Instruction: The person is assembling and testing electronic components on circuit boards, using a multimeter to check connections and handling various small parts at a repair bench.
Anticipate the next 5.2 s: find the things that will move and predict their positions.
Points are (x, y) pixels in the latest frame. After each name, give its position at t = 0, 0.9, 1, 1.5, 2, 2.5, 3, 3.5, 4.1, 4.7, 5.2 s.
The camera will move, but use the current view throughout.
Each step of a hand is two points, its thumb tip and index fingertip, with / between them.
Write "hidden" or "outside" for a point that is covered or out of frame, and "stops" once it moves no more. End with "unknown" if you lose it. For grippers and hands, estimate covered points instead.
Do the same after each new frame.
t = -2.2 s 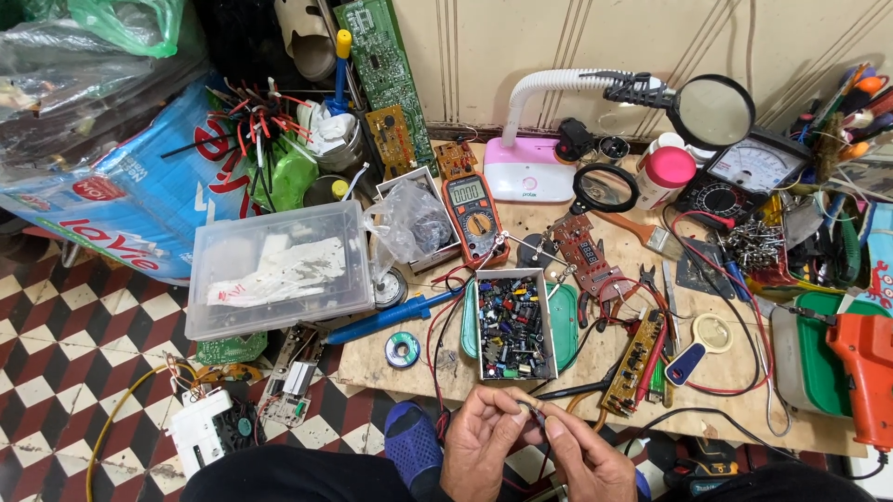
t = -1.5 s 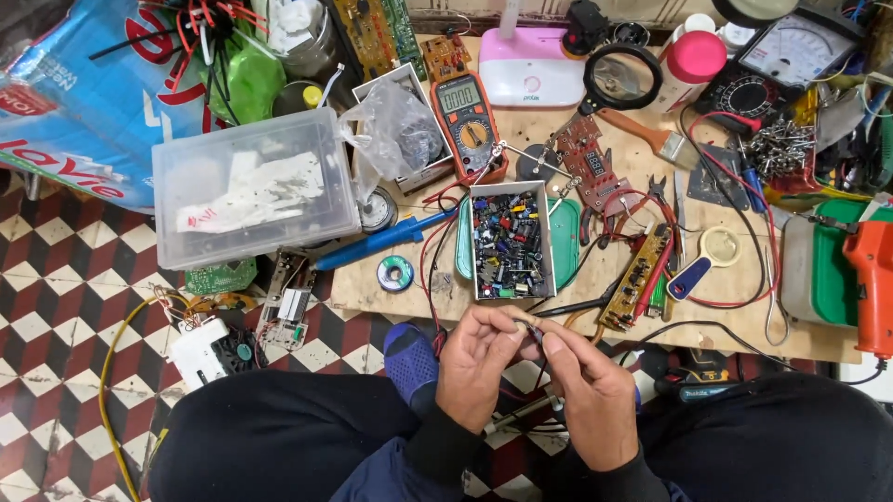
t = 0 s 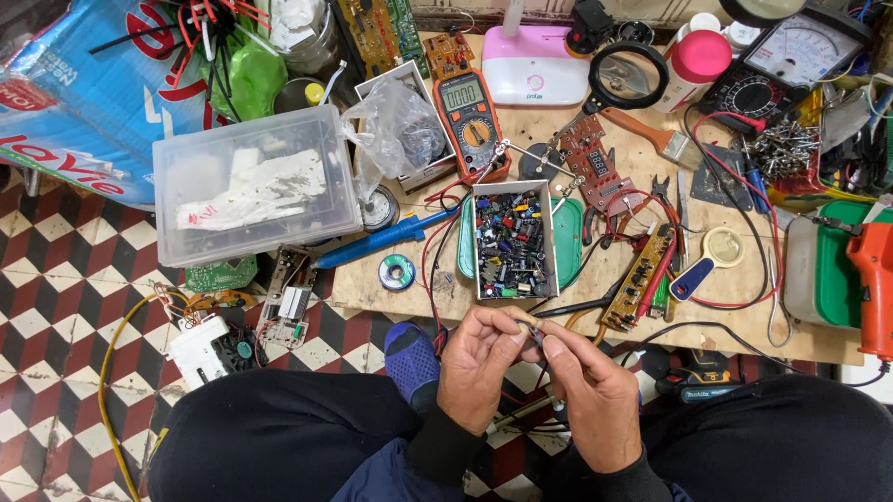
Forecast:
black multimeter probe: (539, 337) (538, 338) (539, 338) (538, 339) (539, 339) (539, 339) (542, 343) (553, 342) (577, 343) (584, 351) (562, 356)
red multimeter probe: hidden hidden hidden hidden hidden hidden hidden hidden (540, 370) (568, 397) (550, 400)
left hand: (517, 333)/(515, 330) (520, 334)/(514, 330) (520, 333)/(516, 330) (522, 333)/(514, 328) (520, 334)/(516, 330) (520, 334)/(515, 331) (523, 340)/(519, 333) (520, 336)/(515, 331) (518, 322)/(521, 306) (513, 335)/(521, 316) (512, 345)/(513, 322)
right hand: (553, 345)/(539, 325) (552, 347)/(541, 324) (551, 346)/(540, 326) (551, 345)/(538, 325) (552, 349)/(542, 324) (554, 348)/(543, 325) (555, 350)/(546, 328) (559, 354)/(545, 321) (553, 345)/(547, 338) (560, 351)/(551, 349) (540, 361)/(531, 359)

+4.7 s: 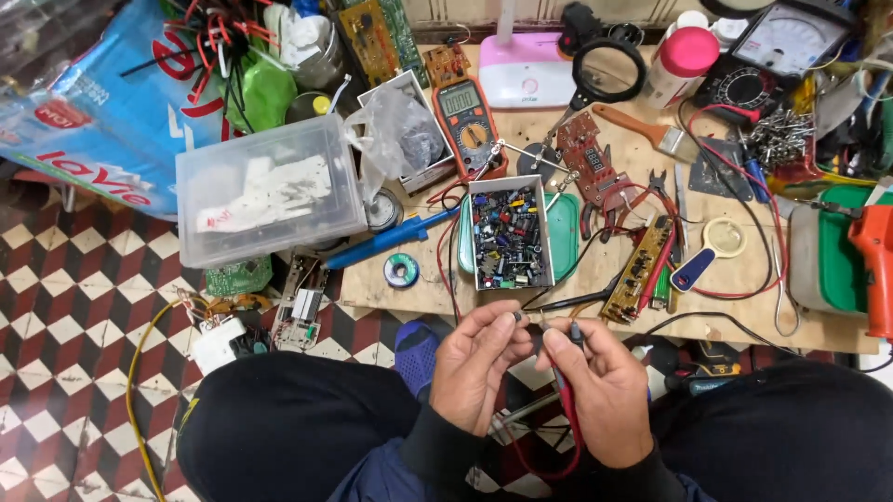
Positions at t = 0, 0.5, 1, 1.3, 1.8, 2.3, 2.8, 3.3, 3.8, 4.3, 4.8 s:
small dark electrolytic capacitor: (515, 315) (510, 321) (511, 322) (513, 323) (513, 324) (514, 327) (511, 332) (513, 336) stops
black multimeter probe: (576, 335) (556, 342) (549, 338) (552, 335) (550, 338) (552, 339) (552, 348) (556, 355) (553, 357) (554, 361) (550, 363)
red multimeter probe: (561, 379) (545, 385) (539, 383) (539, 379) (541, 381) (542, 381) (550, 396) (551, 402) (551, 404) (550, 407) hidden
left hand: (507, 322)/(517, 305) (506, 331)/(508, 310) (504, 327)/(512, 316) (504, 327)/(513, 317) (505, 327)/(510, 320) (506, 327)/(510, 322) (499, 328)/(513, 322) (502, 333)/(515, 328) stops
right hand: (552, 335)/(545, 335) (535, 347)/(527, 347) (528, 346)/(519, 322) (532, 343)/(520, 329) (530, 345)/(519, 329) (531, 343)/(520, 342) (529, 354)/(522, 339) (532, 360)/(528, 341) (529, 362)/(524, 346) stops

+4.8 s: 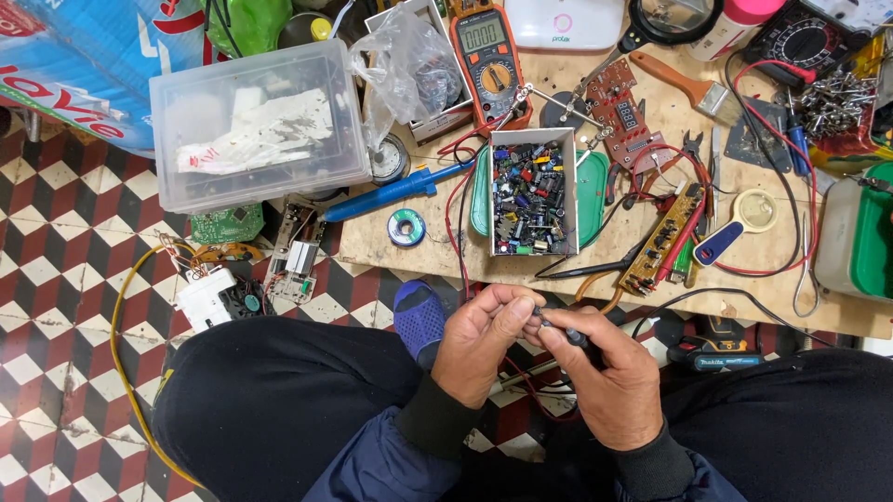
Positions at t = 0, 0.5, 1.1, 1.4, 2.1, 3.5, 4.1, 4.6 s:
small dark electrolytic capacitor: (536, 310) (534, 311) (541, 314) (538, 299) (533, 294) hidden (517, 305) (510, 296)
black multimeter probe: (573, 336) (572, 338) (581, 333) (587, 319) (576, 312) (561, 314) (554, 327) (549, 342)
red multimeter probe: hidden hidden (570, 380) (565, 359) (555, 353) (543, 353) (539, 369) (529, 353)
left hand: (525, 305)/(540, 300) (523, 305)/(539, 299) (528, 310)/(540, 302) (524, 301)/(533, 290) (520, 293)/(526, 284) (527, 302)/(522, 278) (526, 314)/(523, 285) (521, 303)/(518, 285)
right hand: (547, 336)/(544, 316) (546, 341)/(543, 315) (553, 338)/(550, 314) (559, 320)/(558, 307) (552, 315)/(542, 317) (539, 318)/(535, 319) (526, 323)/(536, 330) (525, 341)/(523, 337)

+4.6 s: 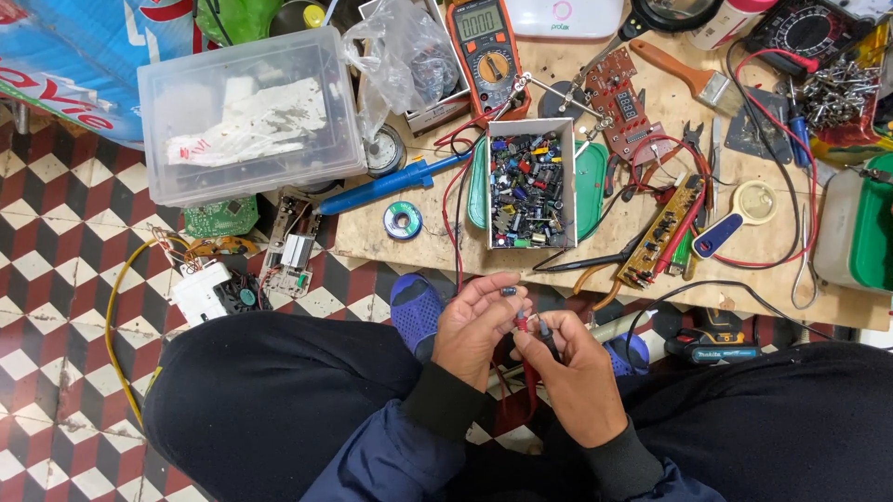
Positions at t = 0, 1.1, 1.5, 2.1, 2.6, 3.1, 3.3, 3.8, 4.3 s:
small dark electrolytic capacitor: (508, 291) (510, 287) (510, 287) (514, 290) (512, 290) (521, 297) stops
black multimeter probe: (547, 337) (551, 332) (552, 329) (552, 328) (567, 303) (546, 307) stops
left hand: (518, 299)/(516, 280) (510, 294)/(514, 275) (513, 295)/(516, 276) (526, 303)/(517, 277) (521, 299)/(514, 272) (529, 308)/(522, 276) stops
right hand: (522, 337)/(521, 333) (526, 328)/(524, 334) (528, 328)/(525, 335) (527, 329)/(525, 333) (581, 313)/(548, 298) (554, 318)/(549, 290) (552, 317)/(544, 293) stops

